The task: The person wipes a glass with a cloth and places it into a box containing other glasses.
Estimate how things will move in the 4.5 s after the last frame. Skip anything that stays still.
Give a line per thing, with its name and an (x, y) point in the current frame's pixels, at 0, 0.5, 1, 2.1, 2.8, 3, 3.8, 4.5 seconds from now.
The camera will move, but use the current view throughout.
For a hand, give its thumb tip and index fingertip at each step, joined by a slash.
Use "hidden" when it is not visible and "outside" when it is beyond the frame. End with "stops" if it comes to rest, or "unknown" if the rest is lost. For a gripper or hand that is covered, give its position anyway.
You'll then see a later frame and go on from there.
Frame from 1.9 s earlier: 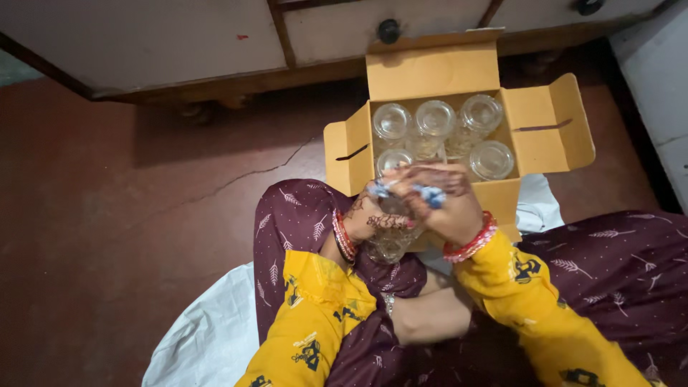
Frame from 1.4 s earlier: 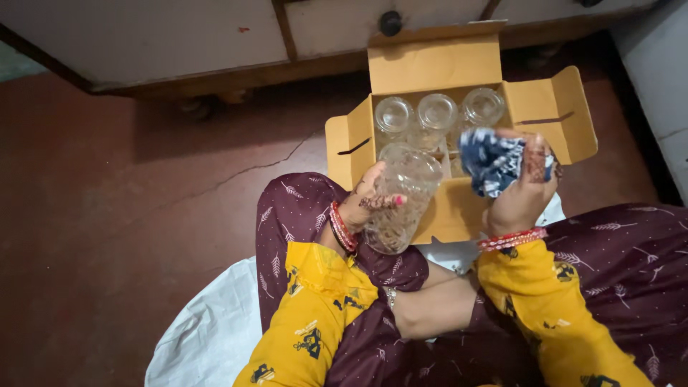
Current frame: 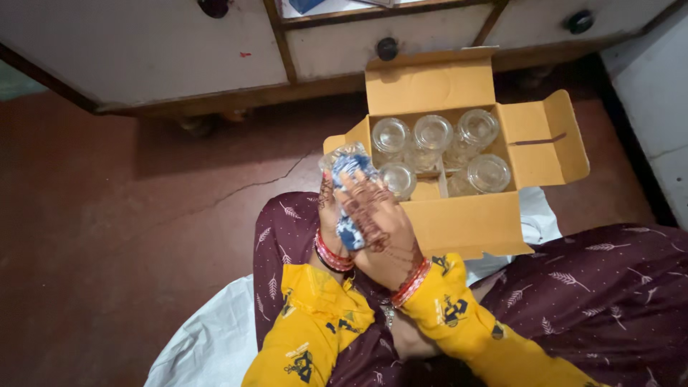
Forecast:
clear patterned drinking glass: (347, 188) (360, 196) (348, 187) (354, 187) (347, 181) (357, 182) (366, 178) (362, 177)
blue and white patterned cloth: (350, 196) (389, 184) (357, 193) (384, 198) (380, 188) (377, 196) (390, 197) (399, 191)
left hand: (325, 167)/(360, 161) (338, 170)/(370, 159) (329, 164)/(365, 157) (321, 166)/(357, 151) (315, 167)/(344, 149) (327, 164)/(358, 149) (334, 163)/(371, 146) (336, 169)/(359, 153)
right hand: (345, 227)/(336, 188) (382, 191)/(386, 165) (344, 229)/(345, 187) (387, 223)/(389, 198) (386, 219)/(384, 180) (385, 203)/(380, 167) (393, 195)/(391, 171) (403, 194)/(397, 169)

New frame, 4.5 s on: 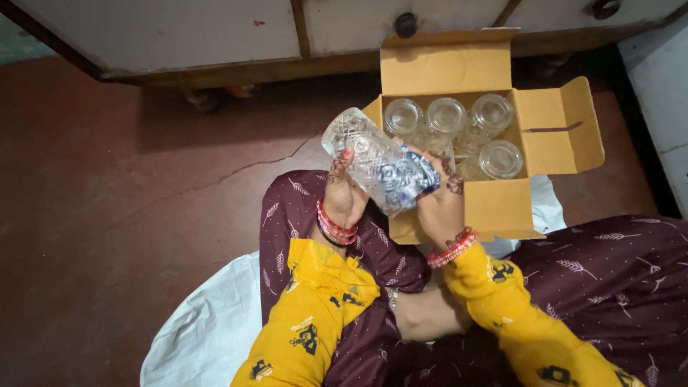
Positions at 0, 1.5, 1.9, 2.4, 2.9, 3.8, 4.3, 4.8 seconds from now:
clear patterned drinking glass: (372, 161) (388, 170) (385, 174) (390, 179) (389, 172) (392, 173) (376, 165) (379, 169)
blue and white patterned cloth: (411, 177) (420, 185) (422, 185) (416, 195) (423, 183) (440, 181) (411, 186) (385, 177)
left hand: (347, 151)/(371, 137) (358, 155)/(382, 140) (361, 162)/(375, 145) (353, 173)/(384, 140) (362, 158)/(377, 138) (357, 164)/(384, 134) (342, 152)/(371, 129) (337, 151)/(371, 129)
right hand: (414, 181)/(410, 155) (425, 187)/(422, 160) (423, 188)/(420, 162) (417, 192)/(409, 183) (433, 188)/(423, 162) (430, 195)/(461, 163) (424, 212)/(434, 193) (405, 237)/(400, 189)

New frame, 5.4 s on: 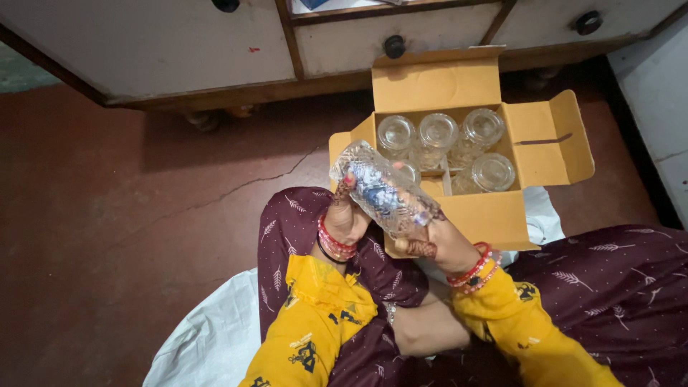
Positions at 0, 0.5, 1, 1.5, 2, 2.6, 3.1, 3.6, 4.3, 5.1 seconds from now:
clear patterned drinking glass: (385, 190) (379, 181) (374, 180) (371, 185) (369, 184) (381, 208) (372, 193) (368, 191) (362, 186) (366, 199)
blue and white patterned cloth: (375, 189) (417, 208) (402, 194) (384, 204) (376, 221) (367, 201) (378, 196) (510, 158) (360, 218) (382, 193)
left hand: (347, 177)/(377, 150) (345, 166)/(367, 145) (348, 163)/(377, 150) (343, 165)/(397, 177) (343, 157)/(382, 152) (359, 172)/(386, 172) (337, 164)/(385, 160) (332, 163)/(377, 154) (332, 166)/(374, 161) (338, 170)/(386, 162)
right hand: (395, 247)/(387, 189) (403, 216)/(409, 199) (413, 202)/(421, 178) (398, 209)/(414, 168) (374, 236)/(389, 169) (357, 179)/(386, 119) (416, 209)/(415, 194) (544, 161)/(542, 154) (361, 241)/(353, 200) (366, 218)/(389, 181)

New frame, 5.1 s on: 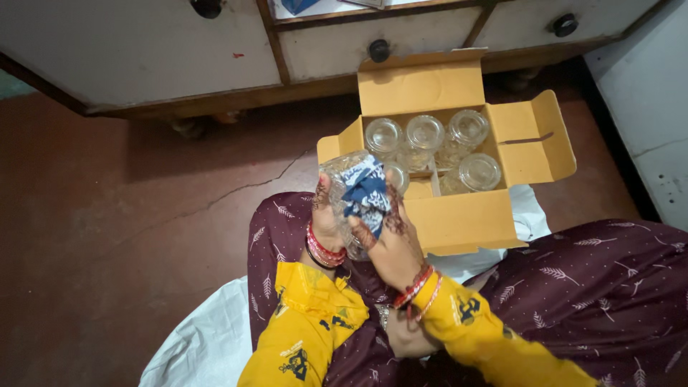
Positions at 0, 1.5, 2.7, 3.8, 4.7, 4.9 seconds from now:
clear patterned drinking glass: (351, 201) (383, 197) (379, 204) (363, 166) (347, 180) (344, 178)
blue and white patterned cloth: (367, 195) (428, 183) (385, 147) (416, 177) (395, 237) (395, 236)
left hand: (322, 173)/(370, 163) (376, 192)/(383, 173) (372, 188)/(389, 184) (352, 173)/(367, 158) (319, 176)/(348, 148) (318, 172)/(349, 146)
right hand: (352, 220)/(374, 182) (403, 199)/(394, 199) (388, 143)/(385, 145) (399, 187)/(411, 176) (386, 210)/(378, 224) (387, 216)/(376, 228)

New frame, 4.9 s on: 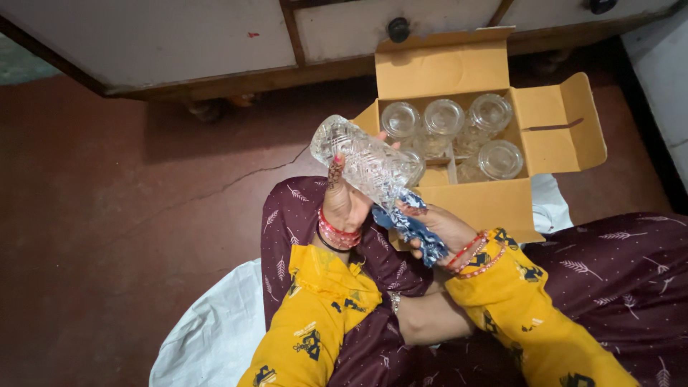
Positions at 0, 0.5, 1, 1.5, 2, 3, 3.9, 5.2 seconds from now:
clear patterned drinking glass: (362, 162) (376, 161) (376, 163) (377, 165) (375, 166) (391, 157) (398, 159) (404, 162)
blue and white patterned cloth: (412, 225) (436, 192) (439, 208) (436, 219) (433, 223) (456, 186) (457, 180) (449, 215)
left hand: (335, 155)/(368, 130) (352, 159)/(375, 134) (350, 158)/(380, 133) (344, 162)/(387, 133) (342, 161)/(384, 134) (362, 157)/(360, 136) (363, 155)/(361, 136) (375, 162)/(360, 139)
right hand: (404, 203)/(393, 215) (426, 178)/(435, 168) (427, 196)/(420, 199) (432, 196)/(418, 196) (428, 199)/(423, 201) (439, 182)/(466, 173) (441, 190)/(444, 177) (444, 193)/(444, 188)

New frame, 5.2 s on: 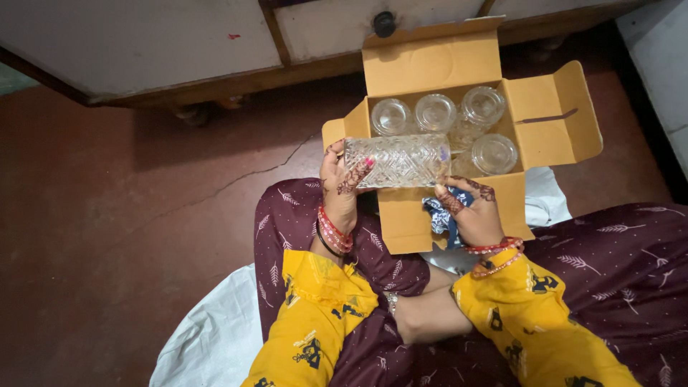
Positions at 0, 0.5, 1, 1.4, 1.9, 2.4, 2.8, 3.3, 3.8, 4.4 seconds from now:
blue and white patterned cloth: (445, 213) (442, 209) (441, 210) (441, 210) (452, 211) (452, 210) (452, 211) (451, 212) (459, 161) (463, 189)
left hand: (367, 163)/(350, 140) (366, 161)/(353, 144) (371, 163)/(351, 143) (373, 165)/(351, 143) (390, 182)/(362, 142) (391, 183)/(365, 142) (392, 186)/(366, 144) (392, 187)/(366, 146) (391, 185)/(366, 145) (392, 178)/(365, 141)
right hand: (439, 191)/(438, 185) (446, 185)/(441, 182) (450, 181)/(445, 182) (453, 185)/(447, 184) (453, 180)/(453, 182) (456, 180)/(454, 183) (455, 178)/(453, 185) (466, 184)/(459, 184) (488, 152)/(471, 147) (469, 190)/(468, 169)

